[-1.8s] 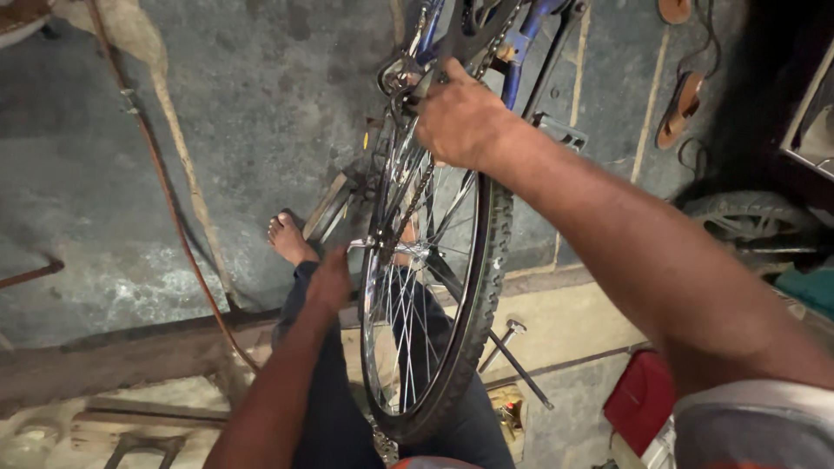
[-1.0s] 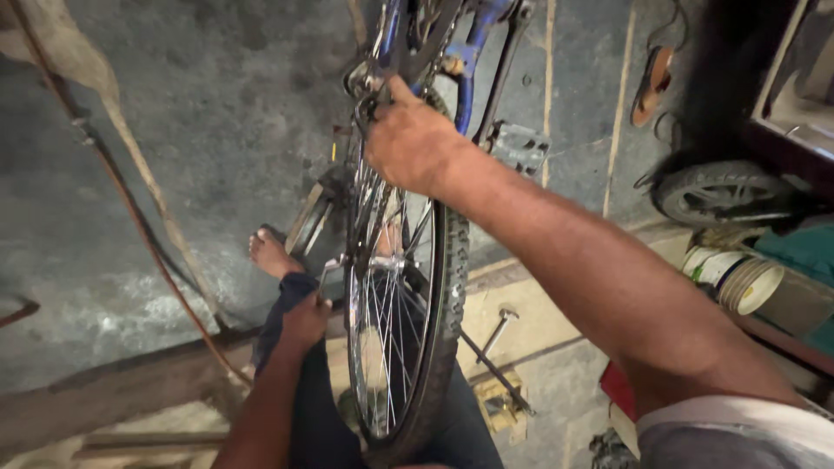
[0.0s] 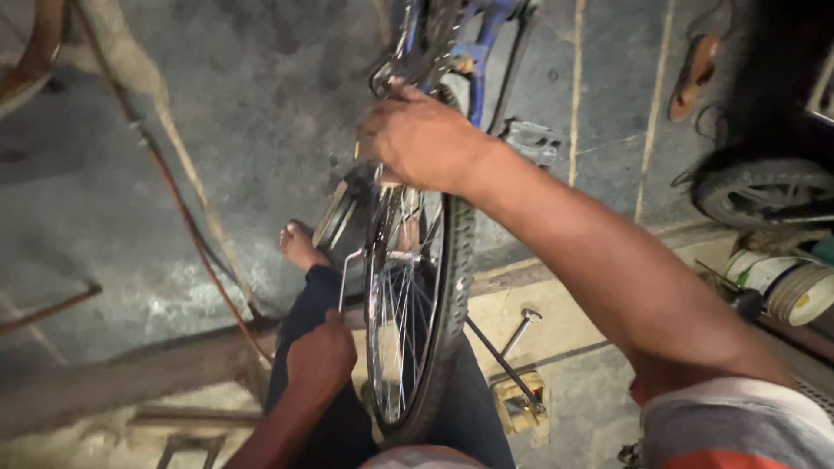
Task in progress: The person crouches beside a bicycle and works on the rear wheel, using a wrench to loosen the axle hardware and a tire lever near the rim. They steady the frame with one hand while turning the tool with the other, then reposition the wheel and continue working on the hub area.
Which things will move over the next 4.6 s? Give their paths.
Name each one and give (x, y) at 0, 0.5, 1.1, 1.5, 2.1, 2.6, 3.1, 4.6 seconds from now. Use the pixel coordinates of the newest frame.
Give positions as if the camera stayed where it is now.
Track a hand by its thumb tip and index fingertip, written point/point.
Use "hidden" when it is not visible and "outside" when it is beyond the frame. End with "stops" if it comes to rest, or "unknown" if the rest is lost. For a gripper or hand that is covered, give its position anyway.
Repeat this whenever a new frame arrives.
silver offset ring wrench: (343, 287) (335, 289) (340, 294) (341, 296) (342, 230) (350, 216) (335, 273) (342, 260)
blue bicycle: (420, 224) (422, 208) (416, 216) (420, 214) (425, 203) (415, 201) (409, 200) (416, 193)
left hand: (340, 333)/(333, 329) (336, 326)/(325, 324) (340, 331)/(332, 330) (344, 339)/(334, 329) (340, 244)/(336, 236) (351, 221)/(345, 195) (334, 321)/(318, 309) (346, 268)/(341, 255)
right hand: (385, 145)/(378, 142) (471, 147)/(450, 85) (456, 111)/(429, 77) (455, 111)/(432, 82) (459, 120)/(430, 79) (510, 164)/(522, 143) outside outside

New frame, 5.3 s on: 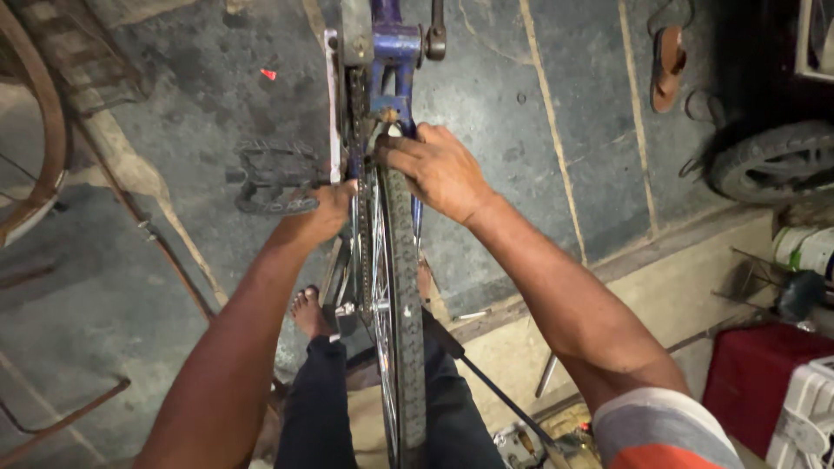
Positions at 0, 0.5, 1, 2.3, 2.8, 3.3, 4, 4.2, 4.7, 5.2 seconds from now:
silver offset ring wrench: (336, 326) (336, 326) (340, 309) (344, 346) (315, 327) (332, 344) (342, 334) (339, 331) (343, 341) (348, 344)
blue bicycle: (394, 254) (389, 243) (394, 240) (409, 273) (406, 265) (402, 266) (402, 266) (399, 267) (408, 272) (412, 274)
left hand: (351, 193)/(341, 188) (343, 192)/(335, 190) (335, 284)/(328, 280) (358, 372)/(353, 367) (337, 330)/(337, 336) (339, 381)/(331, 364) (346, 375)/(340, 377) (345, 385)/(340, 384) (353, 383)/(350, 385) (358, 389)/(355, 388)
right hand: (408, 180)/(379, 157) outside outside/(446, 465) (413, 453)/(432, 405) (408, 449)/(444, 386) outside/(481, 460) (432, 447)/(475, 374) (393, 411)/(421, 353) (405, 420)/(419, 371) (412, 420)/(429, 372)

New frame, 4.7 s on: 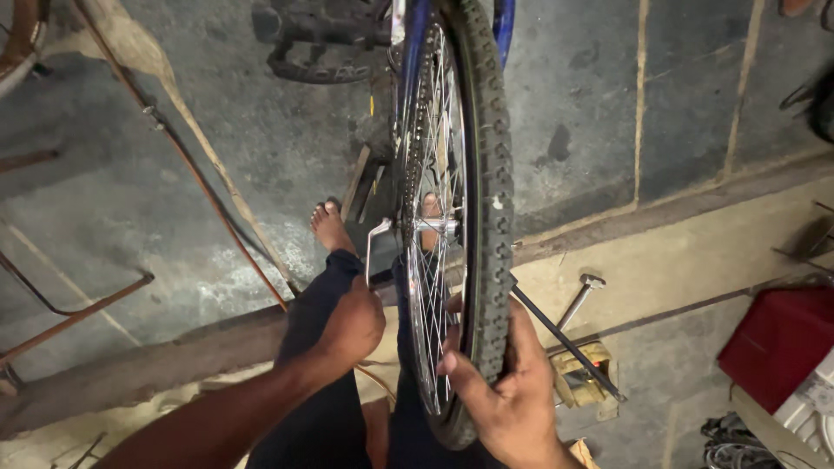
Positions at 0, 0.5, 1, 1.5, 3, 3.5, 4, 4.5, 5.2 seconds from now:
silver offset ring wrench: (369, 261) (373, 265) (351, 266) (490, 448) (453, 260) (468, 269) (480, 239) (470, 231) (458, 246)
blue bicycle: (453, 189) (462, 192) (452, 188) (455, 183) (460, 237) (464, 243) (478, 232) (471, 257) (462, 276)
left hand: (377, 304)/(373, 305) (381, 310)/(378, 308) (370, 290)/(364, 290) (410, 393)/(404, 381) (521, 127)/(525, 93) (518, 122)/(531, 98) (528, 126)/(537, 96) (541, 131)/(539, 106) (537, 132)/(536, 109)
right hand: (447, 359)/(466, 306) (455, 360)/(477, 309) (441, 364)/(459, 317) (523, 467)/(486, 431) (441, 277)/(455, 276) (478, 245)/(467, 228) (478, 234)/(470, 226) (466, 231)/(455, 216) (435, 278)/(453, 272)

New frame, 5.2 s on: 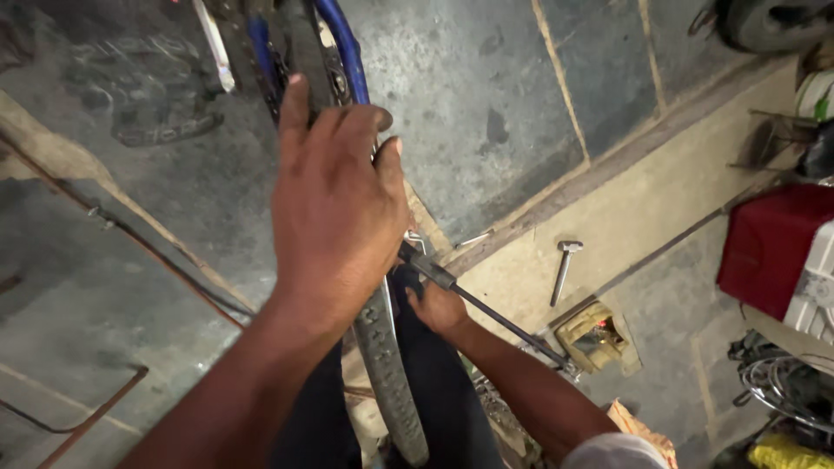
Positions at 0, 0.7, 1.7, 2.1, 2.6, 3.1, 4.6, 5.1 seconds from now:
silver offset ring wrench: (421, 254) (481, 259) (424, 232) (420, 220) (414, 199) (410, 191) (444, 225) (442, 232)
blue bicycle: (378, 293) (384, 289) (358, 219) (350, 198) (344, 193) (342, 184) hidden hidden
left hand: (391, 147)/(383, 127) (392, 167)/(388, 138) unknown
right hand: (408, 291)/(424, 280) (467, 295)/(481, 280) (445, 232)/(447, 229) (406, 208)/(415, 207) (433, 162)/(447, 125) (403, 72)/(407, 50) (494, 202)/(473, 223) (495, 229)/(476, 249)

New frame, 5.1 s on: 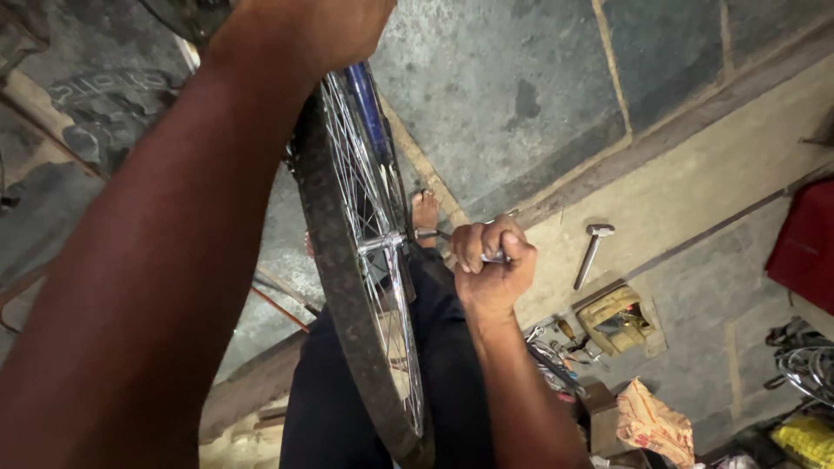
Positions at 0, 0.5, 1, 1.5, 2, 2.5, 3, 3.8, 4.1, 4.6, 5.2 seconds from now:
silver offset ring wrench: (456, 242) (459, 238) (436, 213) (429, 207) (429, 224) (433, 204) (431, 206) (426, 213) (425, 194) (441, 173) (453, 225)
blue bicycle: hidden (356, 201) (352, 186) (350, 181) (352, 179) (371, 263) (351, 238) (355, 191) (354, 187) (354, 201) (353, 211)
right hand: (513, 243)/(491, 260) (492, 209)/(468, 218) (484, 219)/(530, 162) (462, 137)/(494, 93) (455, 92)/(465, 53) (436, 74)/(437, 45) (435, 77)/(441, 42) (433, 74)/(433, 47) (414, 46)/(413, 32) (444, 54)/(429, 91) (499, 183)/(474, 209)

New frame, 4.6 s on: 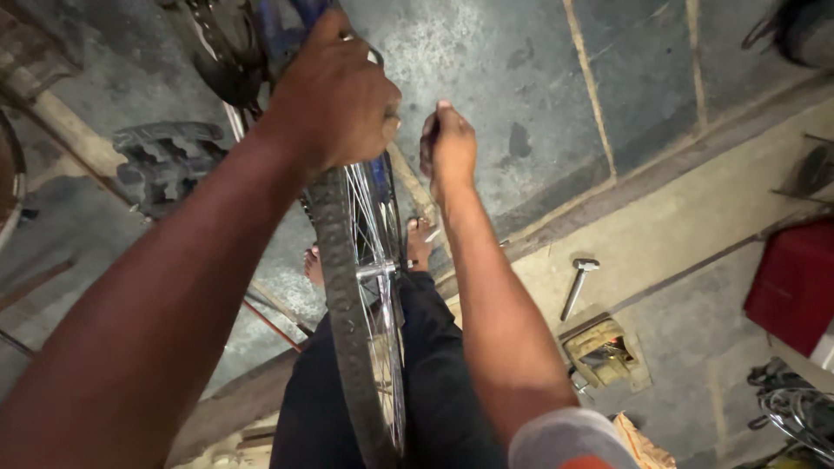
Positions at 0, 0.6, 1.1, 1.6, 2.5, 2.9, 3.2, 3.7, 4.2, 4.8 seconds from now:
silver offset ring wrench: (435, 208) (443, 257) (436, 264) (419, 252) (518, 123) (174, 387) (317, 292) (329, 286) (331, 285) (282, 312)
blue bicycle: (356, 232) (355, 240) (354, 233) (353, 226) (325, 299) (325, 300) (334, 296) (356, 267) (357, 260) (355, 272)
left hand: (392, 124)/(380, 113) (389, 118)/(381, 107) (392, 116)/(383, 104) (397, 138)/(380, 121) (295, 328)/(288, 305) (244, 362)/(269, 350) (327, 323)/(327, 308) (338, 309)/(338, 303) (343, 326)/(339, 320) (293, 338)/(292, 335)
right hand: (443, 107)/(428, 137) (485, 222)/(463, 244) (472, 230)/(453, 233) (458, 218)/(467, 183) (540, 173)/(543, 172) outside/(351, 438) (390, 459)/(428, 399) (379, 433)/(408, 366) (381, 431)/(403, 363) (357, 433)/(398, 392)

